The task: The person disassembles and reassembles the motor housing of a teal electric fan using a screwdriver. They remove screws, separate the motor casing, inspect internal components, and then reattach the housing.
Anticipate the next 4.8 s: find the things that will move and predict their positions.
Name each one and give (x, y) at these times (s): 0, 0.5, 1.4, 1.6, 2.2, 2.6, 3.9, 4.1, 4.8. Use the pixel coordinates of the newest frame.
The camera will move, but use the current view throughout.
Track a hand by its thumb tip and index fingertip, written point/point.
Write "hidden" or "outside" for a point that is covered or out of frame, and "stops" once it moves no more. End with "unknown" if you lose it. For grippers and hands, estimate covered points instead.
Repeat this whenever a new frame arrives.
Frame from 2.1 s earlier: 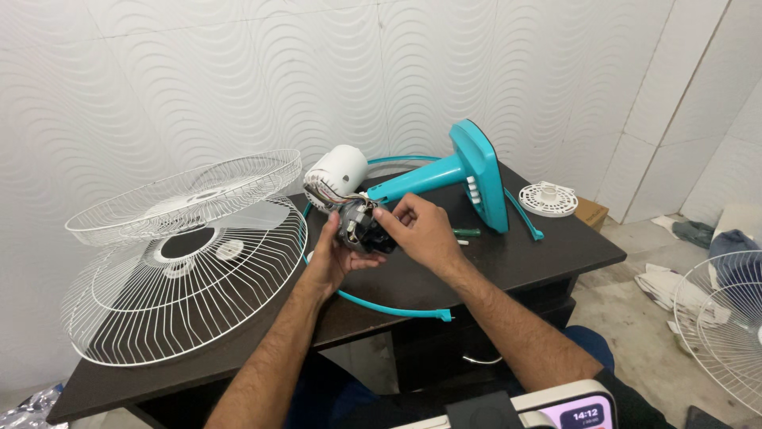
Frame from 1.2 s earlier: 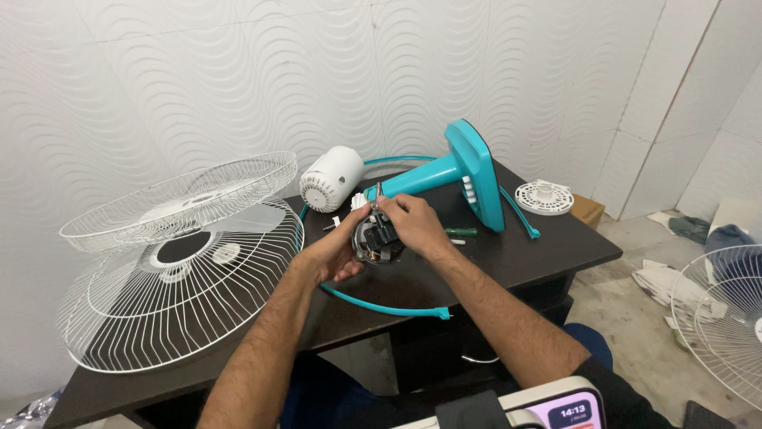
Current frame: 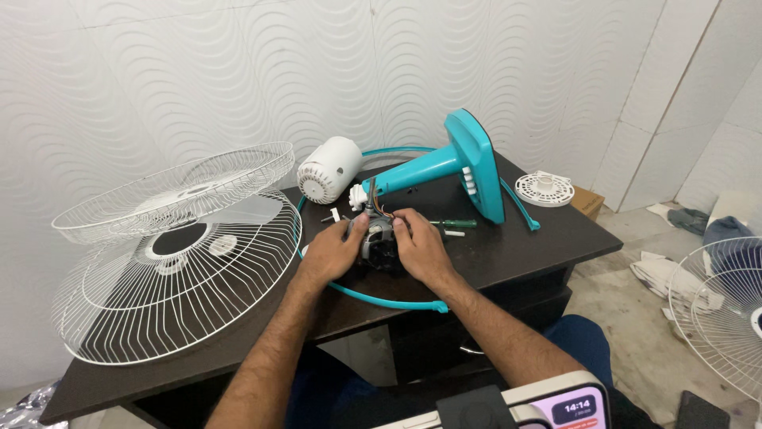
grey metal fan motor with black gearbox: (377, 241) (371, 234) stops
left hand: (365, 218)/(352, 236) (373, 249)/(348, 230) (366, 239)/(348, 224) (372, 255)/(344, 222) (362, 244)/(348, 225) (359, 246)/(354, 227) (361, 248)/(337, 220) stops
right hand: (398, 220)/(394, 215) (399, 216)/(396, 212) (392, 257)/(394, 228) (390, 256)/(392, 228) (386, 258)/(384, 230) (384, 259)/(379, 230) (407, 210)/(414, 199) (400, 209)/(413, 191) (388, 217)/(404, 205)

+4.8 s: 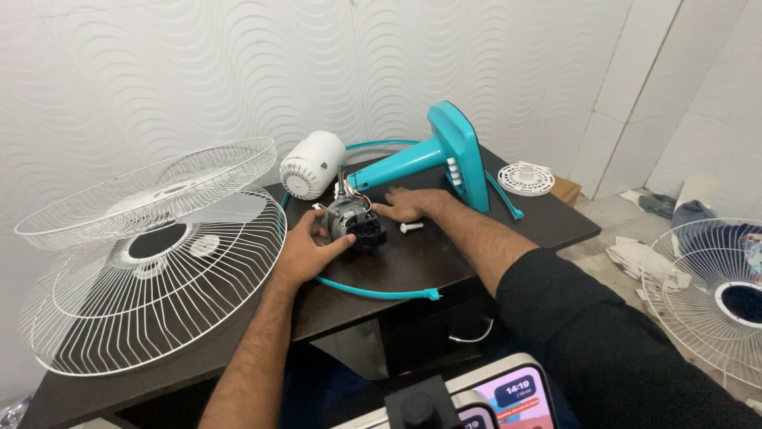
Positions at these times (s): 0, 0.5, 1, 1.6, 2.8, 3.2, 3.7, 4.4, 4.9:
small metal screw: hidden hidden (396, 216) (396, 216) (393, 218) (365, 202) (352, 226) stops
right hand: (373, 208)/(389, 196) (384, 229)/(385, 216) (416, 237)/(420, 209) (415, 214)/(419, 204) (400, 213)/(394, 206) (369, 204)/(369, 195) (356, 236)/(357, 226) (359, 235)/(357, 227) (362, 235)/(361, 229)

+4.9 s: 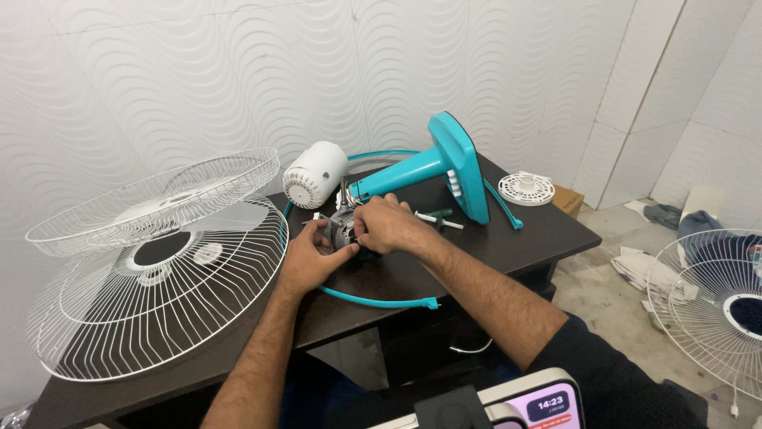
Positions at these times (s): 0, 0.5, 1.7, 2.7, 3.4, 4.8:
green-handled screwdriver: (435, 213) (435, 213) (421, 217) (404, 180) (389, 240) (397, 241)
right hand: (365, 243)/(363, 237) (360, 243)/(366, 238) (433, 222)/(430, 212) (393, 185)/(394, 177) (396, 247)/(393, 232) (400, 249)/(399, 237)

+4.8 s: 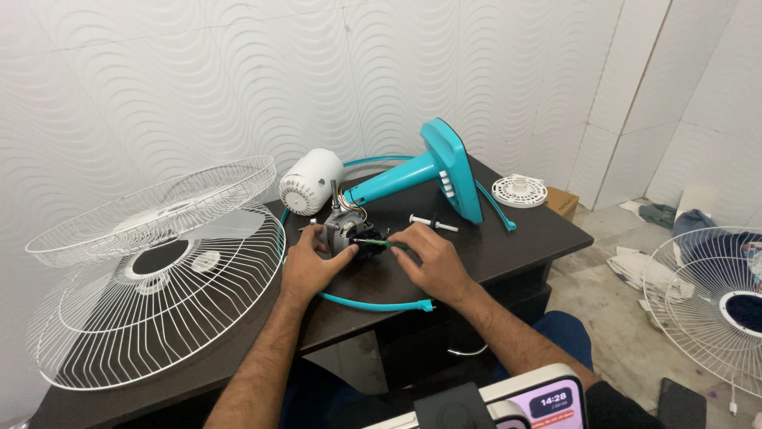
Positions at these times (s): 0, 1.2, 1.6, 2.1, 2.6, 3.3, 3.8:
right hand: (395, 252)/(394, 240) (385, 250)/(399, 251) (385, 249)/(403, 254) (384, 255)/(396, 243) (385, 250)/(396, 247) (385, 252)/(391, 243) (387, 252)/(393, 240)

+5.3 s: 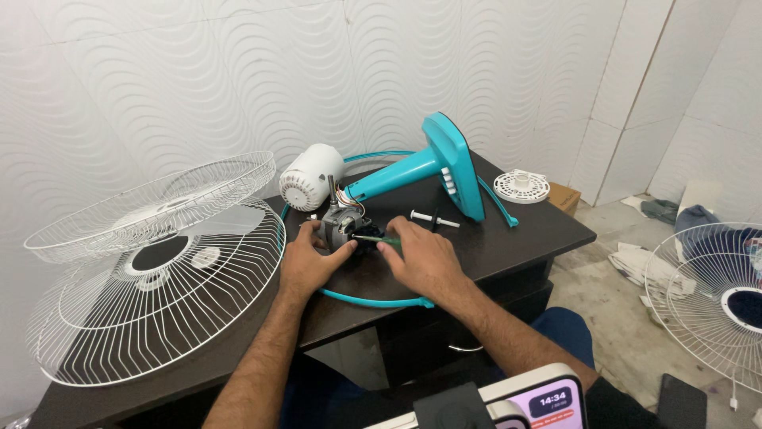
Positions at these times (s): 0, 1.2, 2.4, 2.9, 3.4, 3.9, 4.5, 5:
green-handled screwdriver: (380, 240) (377, 238) (375, 238) (375, 241) (371, 237) (363, 240) (368, 235) (417, 198)
left hand: (353, 247)/(316, 224) (352, 246)/(316, 224) (354, 250)/(321, 223) (355, 248)/(320, 224) (353, 256)/(322, 210) stops
right hand: (382, 246)/(392, 231) (381, 244)/(390, 241) (379, 240)/(389, 242) (378, 244)/(386, 245) (377, 245)/(380, 238) (364, 245)/(378, 244) (371, 235)/(382, 245) (408, 205)/(426, 217)

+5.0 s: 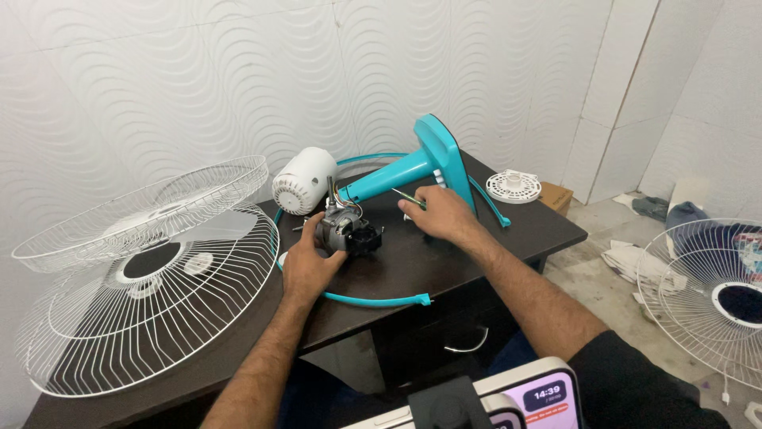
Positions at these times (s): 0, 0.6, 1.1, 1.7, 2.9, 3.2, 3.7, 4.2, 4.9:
green-handled screwdriver: (412, 199) (397, 206) (386, 211) (368, 237) (367, 241) (366, 235) (361, 231) (363, 231) (368, 227)
right hand: (403, 206)/(421, 217) (385, 230)/(381, 224) (391, 218)/(396, 216) (365, 244)/(366, 232) (364, 247)/(362, 237) (361, 243)/(360, 232) (362, 243)/(359, 234) stops

